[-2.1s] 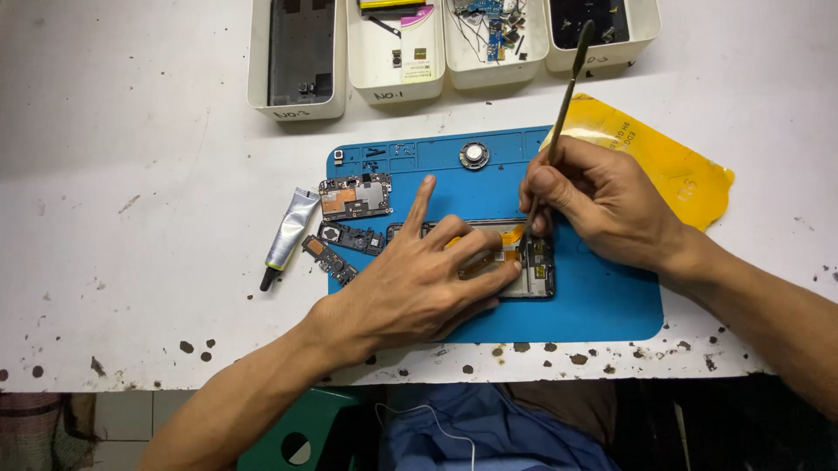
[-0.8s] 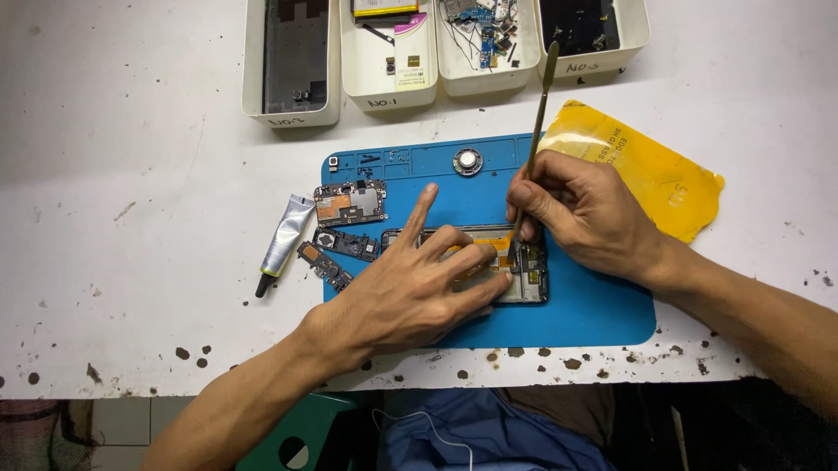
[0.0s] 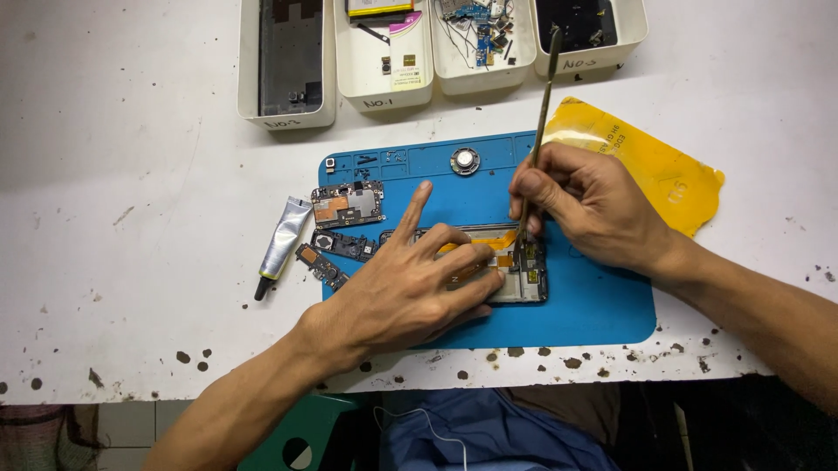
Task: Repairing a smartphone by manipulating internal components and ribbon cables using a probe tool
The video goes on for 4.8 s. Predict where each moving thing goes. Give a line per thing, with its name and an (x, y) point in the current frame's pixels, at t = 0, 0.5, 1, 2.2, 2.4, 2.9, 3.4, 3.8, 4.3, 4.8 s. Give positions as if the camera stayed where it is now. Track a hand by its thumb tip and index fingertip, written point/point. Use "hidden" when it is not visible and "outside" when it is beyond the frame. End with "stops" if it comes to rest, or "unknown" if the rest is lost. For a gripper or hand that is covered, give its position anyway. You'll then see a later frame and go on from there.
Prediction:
metal probe tool: (538, 135) (525, 155) (551, 122) (636, 347) (613, 356) (592, 365) (689, 231) (544, 131) (535, 149) (529, 154)
right hand: (519, 181)/(522, 200) (506, 198)/(516, 219) (525, 171)/(520, 188) (566, 316)/(547, 295) (572, 314)/(537, 296) (560, 339)/(530, 302) (618, 250)/(596, 233) (522, 200)/(508, 174) (518, 202)/(512, 191) (514, 207)/(518, 203)

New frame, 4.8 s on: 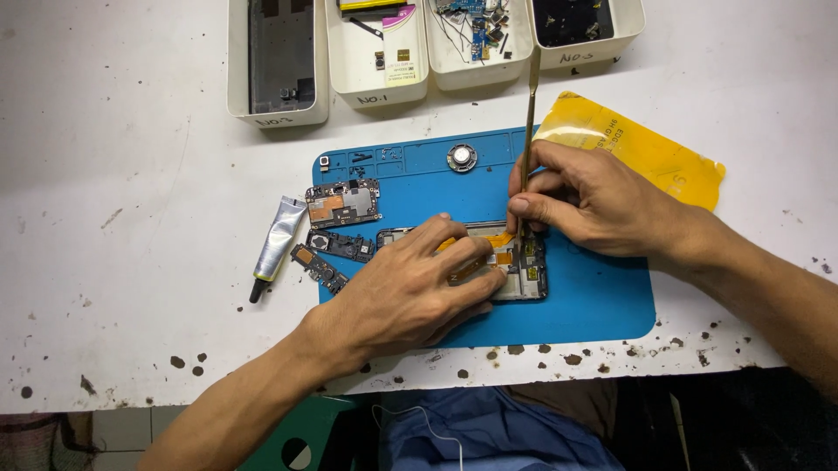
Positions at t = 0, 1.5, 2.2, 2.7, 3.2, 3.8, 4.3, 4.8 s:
metal probe tool: (526, 150) (503, 162) (534, 149) (546, 138) (513, 158) (547, 136) (597, 98) (594, 106)
left hand: (494, 296)/(497, 271) (490, 296)/(498, 271) (495, 299)/(496, 272) (493, 301)/(499, 272) (491, 301)/(499, 272) (498, 329)/(499, 274) (515, 270)/(498, 271) (513, 264)/(498, 262)
right hand: (512, 204)/(516, 200) (497, 212)/(509, 209) (517, 207)/(518, 208) (524, 190)/(523, 189) (505, 211)/(505, 209) (528, 185)/(523, 184) (570, 143)/(566, 137) (563, 155)/(556, 147)

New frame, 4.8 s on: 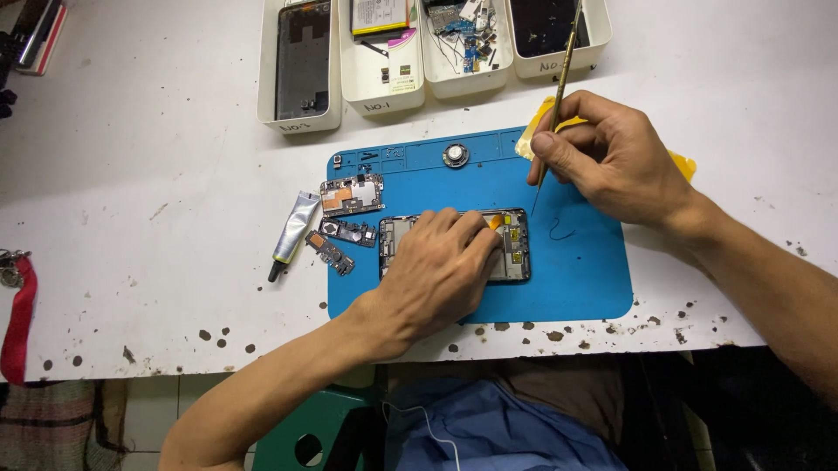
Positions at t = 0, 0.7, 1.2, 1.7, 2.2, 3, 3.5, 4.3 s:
metal probe tool: (559, 102) (525, 141) (509, 155) (512, 148) (501, 152) (481, 154) (494, 149) (492, 150)
left hand: (498, 246)/(485, 245) (487, 256)/(484, 256) (493, 275)/(492, 244) (494, 272)/(497, 262) stops
right hand: (535, 145)/(531, 140) (505, 183)/(495, 182) (497, 190)/(496, 193) (495, 187)/(490, 191) (490, 190)/(490, 195) (480, 186)/(475, 197) (485, 184)/(482, 190) (481, 188)/(482, 198)

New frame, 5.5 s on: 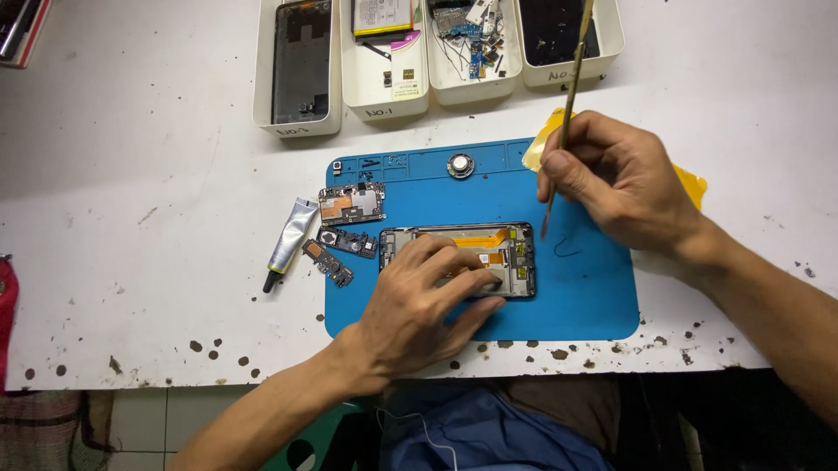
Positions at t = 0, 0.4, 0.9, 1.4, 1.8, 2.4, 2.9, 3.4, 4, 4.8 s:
metal probe tool: (567, 118) (558, 140) (549, 200) (538, 204) stops
smartphone frame with screen and orange ribbon cables: (457, 262) (457, 262) (457, 262) (457, 262) (457, 262) (457, 262) (457, 262) (456, 262) (459, 272) (476, 265)
small black phone part: hidden hidden hidden (503, 216) (499, 205) (550, 145) hidden hidden (594, 91) (589, 90)
left hand: (504, 301)/(488, 277) (484, 259)/(473, 254) (473, 203)/(477, 198) (488, 212)/(505, 210) (485, 214)/(493, 186) (457, 198)/(466, 177) (487, 255)/(480, 217) (486, 281)/(470, 228) (473, 260)/(464, 219) (482, 236)/(489, 194)
right hand: (547, 164)/(542, 165) (548, 184)/(553, 175) (557, 220)/(560, 196) (516, 223)/(500, 192) (520, 222)/(507, 187) (568, 157)/(562, 137) (666, 55)/(654, 96) (602, 110)/(617, 98) (607, 94)/(607, 92) (600, 104)/(602, 92)

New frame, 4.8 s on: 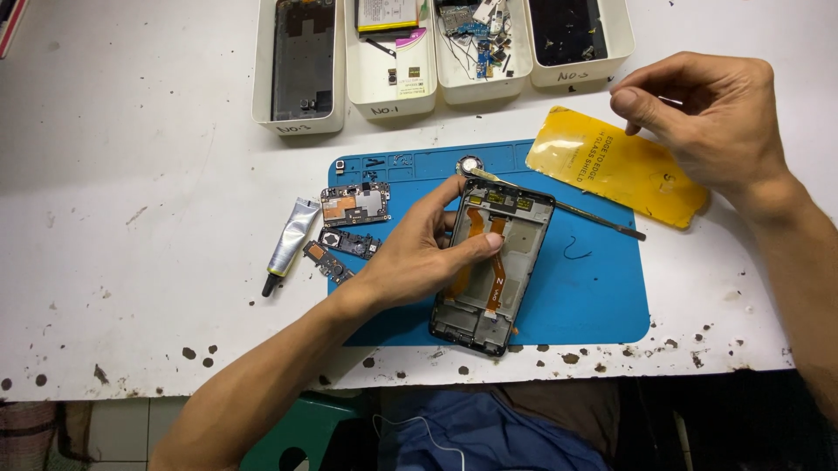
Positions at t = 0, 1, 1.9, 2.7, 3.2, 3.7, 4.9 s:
small black phone part: (610, 89) (610, 83) (607, 84) (591, 121) stops
left hand: (500, 237)/(504, 194) (485, 228)/(491, 214) (480, 230)/(490, 212) (481, 228)/(483, 199) (480, 224)/(481, 185) (481, 223)/(475, 185) (481, 214)/(476, 175)
right hand: (614, 105)/(616, 93) (619, 96)/(617, 87) (608, 119)/(615, 88) (605, 113)/(605, 87) (539, 248)/(531, 182) (542, 232)/(529, 171) (545, 217)/(528, 166)

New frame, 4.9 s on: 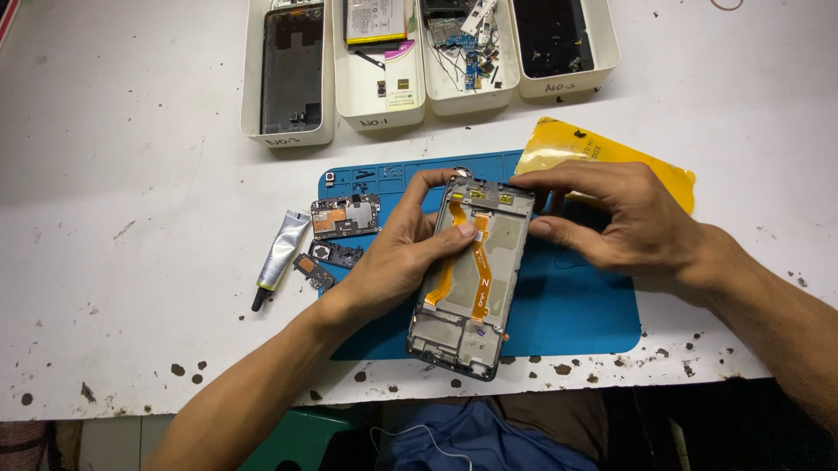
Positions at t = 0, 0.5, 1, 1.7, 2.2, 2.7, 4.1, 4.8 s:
smartphone frame with screen and orange ribbon cables: (471, 277) (480, 283) (483, 284) (458, 229) (473, 232) (517, 297) (470, 197) (498, 203)
left hand: (470, 229)/(465, 190) (501, 289)/(497, 173) (511, 309)/(493, 173) (444, 201)/(428, 125) (481, 268)/(436, 120) (518, 350)/(531, 179) (453, 253)/(394, 107) (458, 212)/(438, 181)
right hand: (535, 231)/(517, 181) (542, 281)/(542, 215) (547, 259)/(539, 199) (499, 321)/(483, 243) (523, 307)/(502, 242) (526, 313)/(552, 195) (532, 280)/(528, 157) (563, 199)/(560, 130)

